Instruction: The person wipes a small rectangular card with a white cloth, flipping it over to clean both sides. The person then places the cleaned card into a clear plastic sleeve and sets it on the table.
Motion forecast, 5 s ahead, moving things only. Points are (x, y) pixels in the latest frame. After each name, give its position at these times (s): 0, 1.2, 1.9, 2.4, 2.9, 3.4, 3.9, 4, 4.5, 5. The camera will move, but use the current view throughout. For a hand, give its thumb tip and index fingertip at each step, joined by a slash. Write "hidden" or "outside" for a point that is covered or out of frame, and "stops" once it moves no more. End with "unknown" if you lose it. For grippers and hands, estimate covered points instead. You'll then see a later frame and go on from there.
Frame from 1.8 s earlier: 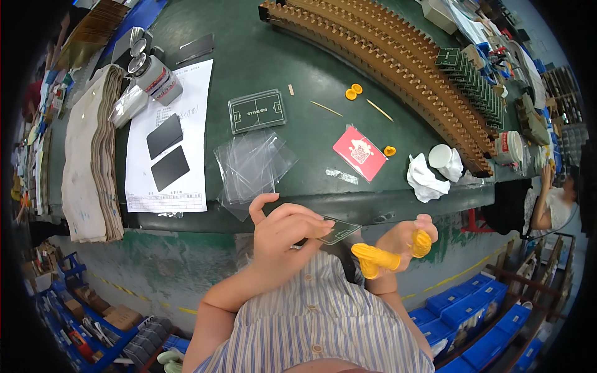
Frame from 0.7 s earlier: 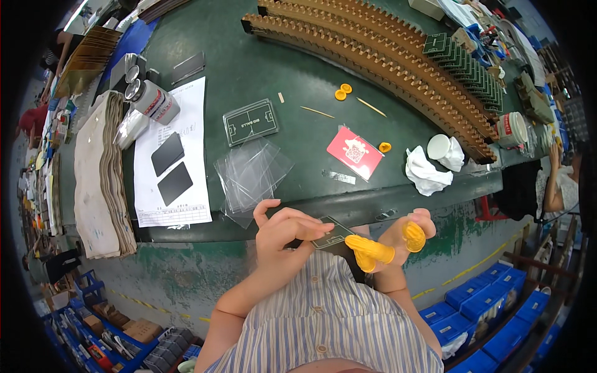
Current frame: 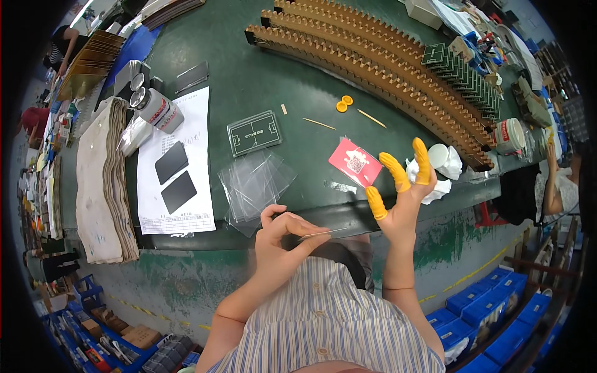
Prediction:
left hand: (324, 238)/(313, 241) (318, 233)/(310, 235) (322, 237)/(315, 239) (322, 237)/(318, 238) (322, 236)/(319, 237) (323, 236)/(317, 237) (313, 243)/(320, 238) (314, 243)/(320, 239) (310, 244)/(318, 241) (308, 243)/(316, 242)
right hand: (369, 188)/(385, 161) (352, 181)/(365, 157) (416, 212)/(400, 176) (360, 176)/(369, 156) (355, 178)/(365, 156) (360, 179)/(373, 153) (342, 251)/(344, 238) stops

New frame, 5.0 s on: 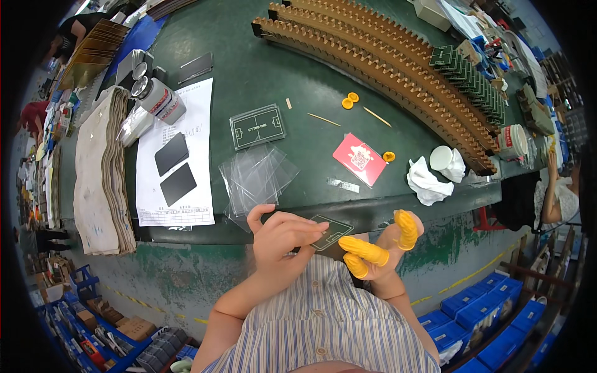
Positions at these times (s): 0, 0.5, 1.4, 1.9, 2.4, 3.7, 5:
green card with soccer pitch print and pale back: (329, 232) (329, 232) (325, 230) (319, 226) (316, 219) (325, 235) (322, 235)
left hand: (309, 240)/(317, 239) (309, 239)/(317, 238) (307, 236)/(315, 236) (309, 231)/(308, 231) (301, 229)/(307, 222) (307, 244)/(316, 241) (304, 242)/(313, 240)
right hand: (344, 249)/(343, 241) (344, 245)/(343, 238) (347, 237)/(351, 226) (358, 175)/(371, 153) (358, 172)/(370, 155) (344, 260)/(343, 253) (342, 252)/(342, 241)

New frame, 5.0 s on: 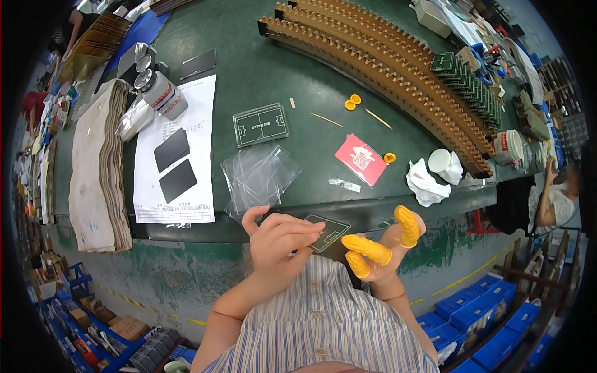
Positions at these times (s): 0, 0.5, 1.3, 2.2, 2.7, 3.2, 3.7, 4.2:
green card with soccer pitch print and pale back: (325, 233) (322, 233) (307, 233) (313, 239) (312, 238) (310, 238) stops
left hand: (306, 241)/(316, 239) (305, 241)/(313, 239) (305, 233)/(295, 239) (312, 241)/(296, 240) (309, 240)/(293, 238) (305, 239)/(288, 237) stops
right hand: (344, 251)/(344, 240) (348, 247)/(350, 234) (333, 256)/(340, 242) (325, 263)/(352, 233) (316, 265)/(327, 246) (326, 262)/(331, 248) (319, 258)/(331, 236) (322, 256)/(326, 243)

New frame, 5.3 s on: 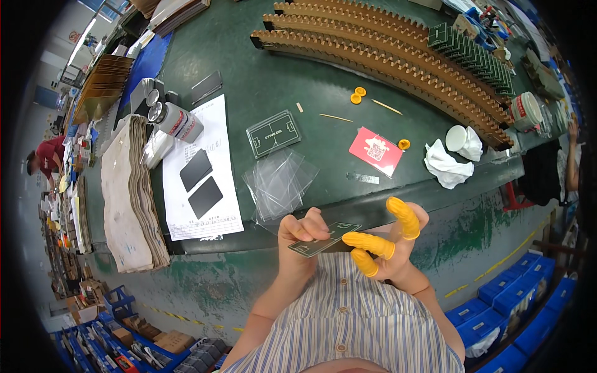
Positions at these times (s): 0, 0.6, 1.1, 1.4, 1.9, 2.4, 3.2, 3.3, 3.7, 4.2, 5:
green card with soccer pitch print and pale back: (325, 240) (323, 241) (323, 241) (322, 241) (323, 239) (320, 242) (332, 241) (332, 240) (332, 241) (322, 246) (343, 232)
left hand: (318, 244)/(303, 239) (316, 240)/(300, 240) (316, 249)/(300, 239) (315, 245)/(299, 239) (312, 243)/(299, 240) (311, 245)/(298, 241) (330, 241)/(314, 247) (331, 241)/(314, 247) (330, 241)/(312, 247) (316, 248)/(299, 246) (332, 238)/(331, 240)
right hand: (351, 251)/(351, 235) (353, 248)/(351, 238) (364, 242)/(364, 230) (363, 244)/(364, 229) (399, 238)/(381, 217) (357, 247)/(359, 232) (345, 279)/(343, 260) (345, 278)/(343, 261) (345, 268)/(342, 251) (353, 253)/(350, 237) (368, 254)/(366, 242)

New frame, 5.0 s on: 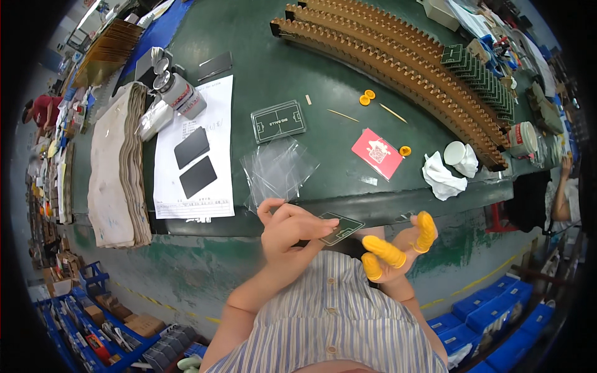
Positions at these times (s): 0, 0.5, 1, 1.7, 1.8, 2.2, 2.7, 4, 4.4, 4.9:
green card with soccer pitch print and pale back: (339, 228) (339, 229) (337, 231) (333, 230) (335, 231) (352, 231) (351, 228) (353, 229) (349, 237) (344, 234)
left hand: (327, 232)/(326, 234) (320, 232)/(329, 236) (320, 234)/(329, 237) (329, 234)/(324, 235) (331, 234)/(327, 234) (345, 234)/(348, 229) (342, 232)/(335, 205) (345, 237)/(337, 214) (353, 244)/(345, 222) (346, 240)/(339, 220)
right hand: (360, 252)/(361, 239) (343, 257)/(345, 242) (358, 249)/(358, 236) (358, 247)/(361, 231) (358, 248)/(366, 230) (348, 250)/(377, 208) (365, 232)/(452, 204) (371, 234)/(428, 185) (355, 235)/(412, 184) (354, 266)/(372, 240)

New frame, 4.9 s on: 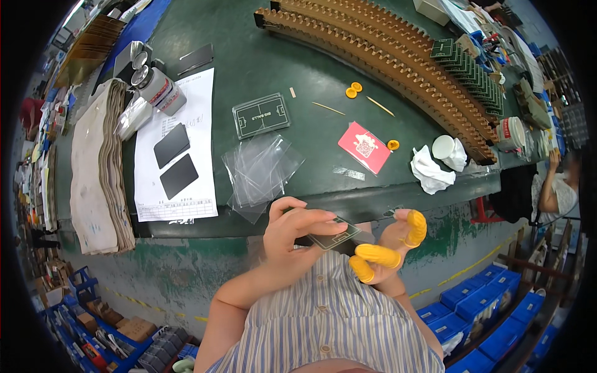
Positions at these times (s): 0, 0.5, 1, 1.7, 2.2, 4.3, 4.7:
green card with soccer pitch print and pale back: (334, 232) (334, 232) (324, 231) (324, 220) (332, 226) (278, 219) (247, 214)
crumpled white wiping cloth: (430, 172) (430, 172) (430, 172) (430, 172) (420, 176) (327, 158) (200, 79)
left hand: (336, 238)/(329, 218) (334, 236)/(327, 219) (328, 233)/(317, 219) (330, 227)/(317, 197) (337, 231)/(330, 206) (280, 223)/(262, 197) (251, 216)/(239, 198)
right hand: (345, 265)/(363, 238) (334, 259)/(365, 220) (357, 238)/(378, 215) (365, 233)/(399, 183) (431, 188)/(436, 180) (319, 125)/(310, 130) (200, 85)/(186, 78)

